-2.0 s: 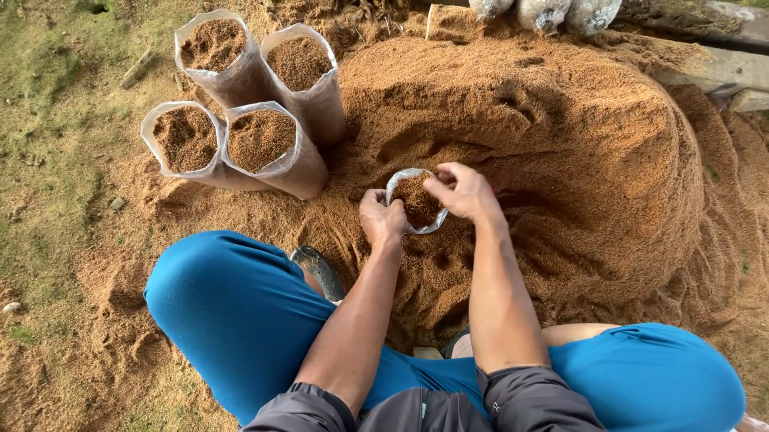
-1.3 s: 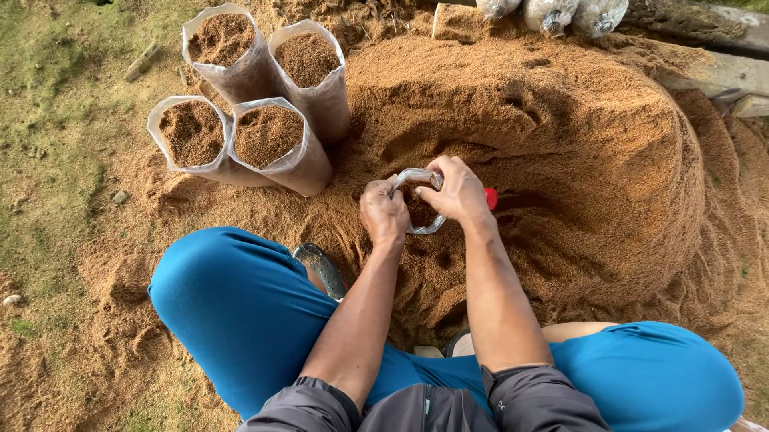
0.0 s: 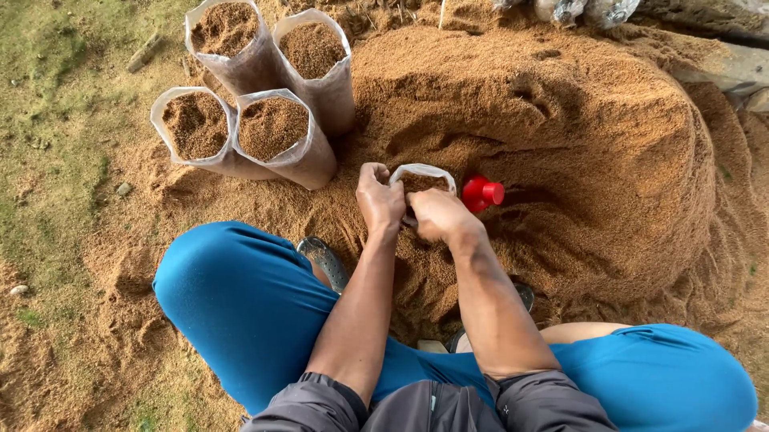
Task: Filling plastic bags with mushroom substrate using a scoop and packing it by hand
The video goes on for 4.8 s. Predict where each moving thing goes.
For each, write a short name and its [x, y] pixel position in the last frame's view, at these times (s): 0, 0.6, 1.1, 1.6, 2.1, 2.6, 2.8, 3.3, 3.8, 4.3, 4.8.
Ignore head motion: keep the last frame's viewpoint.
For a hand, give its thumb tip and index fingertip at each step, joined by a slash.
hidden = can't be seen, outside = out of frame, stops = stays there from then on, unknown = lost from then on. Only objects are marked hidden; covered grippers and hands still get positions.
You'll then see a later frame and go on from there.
clear plastic bag of substrate: [422, 190] [424, 178] [426, 182] [427, 167] [423, 179] [422, 171] [425, 177] [425, 173] [429, 172] [434, 165] [427, 166]
red plastic scoop: [482, 193] [482, 193] [482, 193] [482, 193] [482, 193] [482, 193] [485, 190] [490, 185] [511, 175] [514, 167] [458, 152]
left hand: [398, 184]/[388, 170] [408, 191]/[388, 193] [401, 178]/[401, 175] [413, 174]/[387, 173] [394, 176]/[397, 168] [405, 182]/[387, 180] [403, 178]/[387, 178] [403, 174]/[387, 178] [409, 174]/[390, 177] [423, 163]/[400, 159] [414, 166]/[396, 161]
right hand: [430, 228]/[416, 215] [411, 184]/[406, 186] [414, 197]/[411, 221] [420, 191]/[414, 206] [419, 199]/[410, 205] [427, 193]/[413, 199] [464, 162]/[460, 154] [471, 196]/[502, 181] [489, 177]/[524, 174] [517, 173]/[507, 170] [440, 183]/[473, 125]

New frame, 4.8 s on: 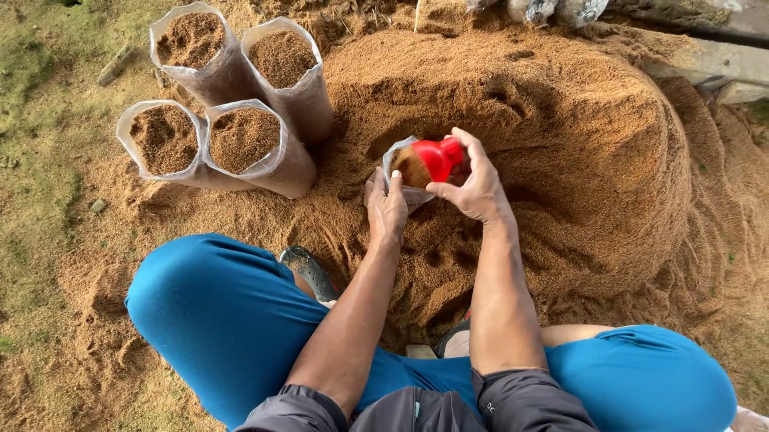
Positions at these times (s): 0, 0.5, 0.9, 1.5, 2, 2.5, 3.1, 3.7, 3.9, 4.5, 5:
clear plastic bag of substrate: [410, 172] [411, 179] [410, 182] [408, 186] [409, 189] [406, 196] [398, 198] [405, 201] [404, 199] [403, 195] [398, 190]
red plastic scoop: [437, 157] [495, 173] [501, 186] stops
left hand: [396, 172]/[379, 168] [399, 180]/[379, 175] [390, 181]/[379, 175] [374, 179]/[381, 174] [384, 179]/[385, 172] [389, 213]/[377, 206] [386, 201]/[384, 180] [383, 200]/[373, 187] [386, 190]/[379, 178] [389, 206]/[370, 198] [377, 191]/[363, 186]
right hand: [422, 188]/[452, 129] [482, 175]/[512, 169] [441, 157]/[445, 160] [427, 182]/[435, 167] [420, 178]/[426, 161] [428, 182]/[430, 171] [413, 178]/[409, 169] [425, 182]/[428, 160] [421, 200]/[420, 164] [422, 169]/[413, 170] [414, 186]/[417, 164]

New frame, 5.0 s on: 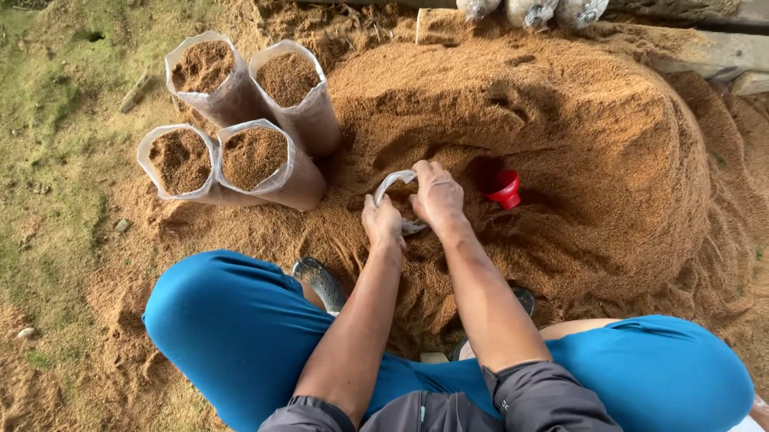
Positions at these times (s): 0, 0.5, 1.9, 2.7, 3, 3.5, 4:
red plastic scoop: [505, 190] [509, 187] [480, 184] [434, 176] [466, 165] [506, 179] [506, 179]
left hand: [381, 202]/[368, 198] [384, 200]/[371, 200] [407, 212]/[371, 192] [403, 194]/[375, 184] [400, 198]/[371, 185] [386, 196]/[373, 183] [379, 193]/[375, 183]
right hand: [416, 195]/[418, 174] [505, 182]/[529, 184] [469, 185]/[486, 186] [418, 205]/[440, 149] [451, 180]/[475, 141] [448, 174]/[461, 168] [433, 201]/[432, 188]

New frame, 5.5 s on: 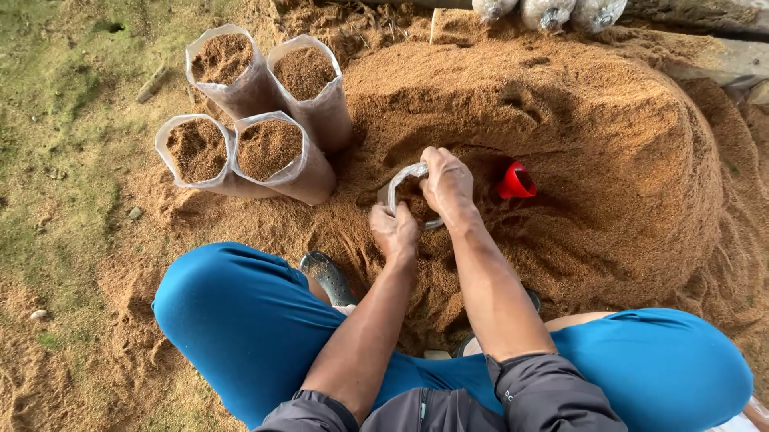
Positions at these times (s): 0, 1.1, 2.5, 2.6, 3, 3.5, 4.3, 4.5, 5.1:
red plastic scoop: [517, 182] [517, 182] [535, 198] [580, 208] [673, 254] [570, 195] [608, 195] [566, 187] [598, 256]
left hand: [400, 210]/[393, 209] [395, 215]/[386, 208] [386, 191]/[384, 178] [386, 187]/[381, 177] [391, 188]/[389, 178] stops
right hand: [427, 179]/[428, 167] [432, 179]/[430, 172] [537, 212]/[552, 209] [572, 224]/[599, 212] [652, 259]/[674, 254] [556, 196]/[582, 191] [572, 195]/[624, 191] [535, 196]/[577, 175] [579, 238]/[620, 263]

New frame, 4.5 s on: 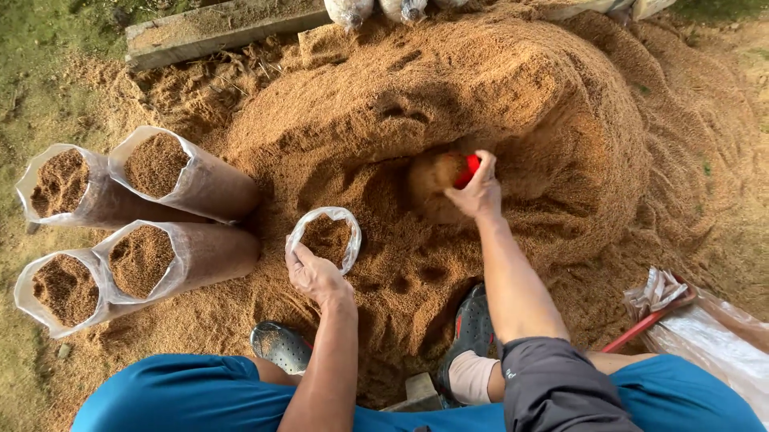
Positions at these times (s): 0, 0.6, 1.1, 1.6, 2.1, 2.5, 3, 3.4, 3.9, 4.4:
red plastic scoop: [467, 169] [527, 218] [539, 176] [457, 162] [444, 197] [425, 204] [356, 208] [325, 222] [412, 195] [427, 220]
right hand: [446, 185]/[475, 152] [506, 206]/[550, 216] [521, 160]/[570, 174] [435, 176]/[473, 148] [419, 198]/[466, 194] [422, 193]/[431, 199] [352, 200]/[366, 184] [313, 238]/[345, 176] [402, 187]/[439, 182] [334, 228]/[331, 199]

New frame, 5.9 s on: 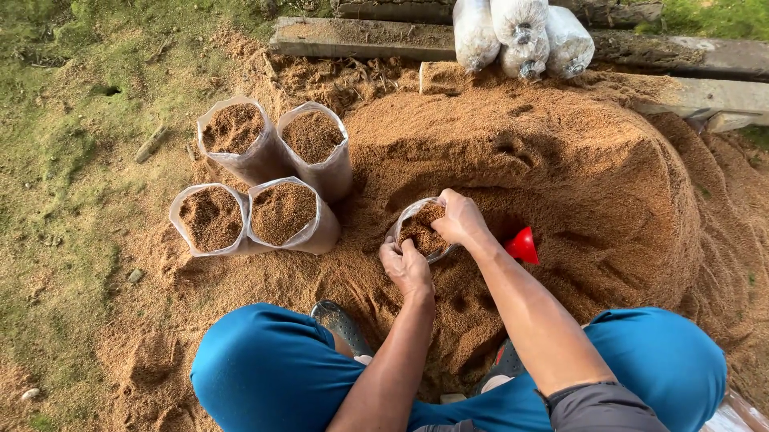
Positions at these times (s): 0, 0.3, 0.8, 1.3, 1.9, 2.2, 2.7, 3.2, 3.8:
left hand: [411, 245]/[409, 249] [411, 245]/[409, 249] [409, 244]/[406, 244] [409, 246]/[407, 239] [404, 242]/[400, 237] [408, 243]/[402, 241] [405, 234]/[396, 237] [402, 230]/[397, 233] [405, 232]/[400, 240]
right hand: [442, 224]/[439, 211] [441, 225]/[438, 211] [435, 230]/[439, 211] [429, 226]/[433, 200] [439, 223]/[442, 213] [426, 217]/[426, 209] [439, 218]/[441, 205] [435, 215]/[434, 202] [426, 221]/[433, 202]

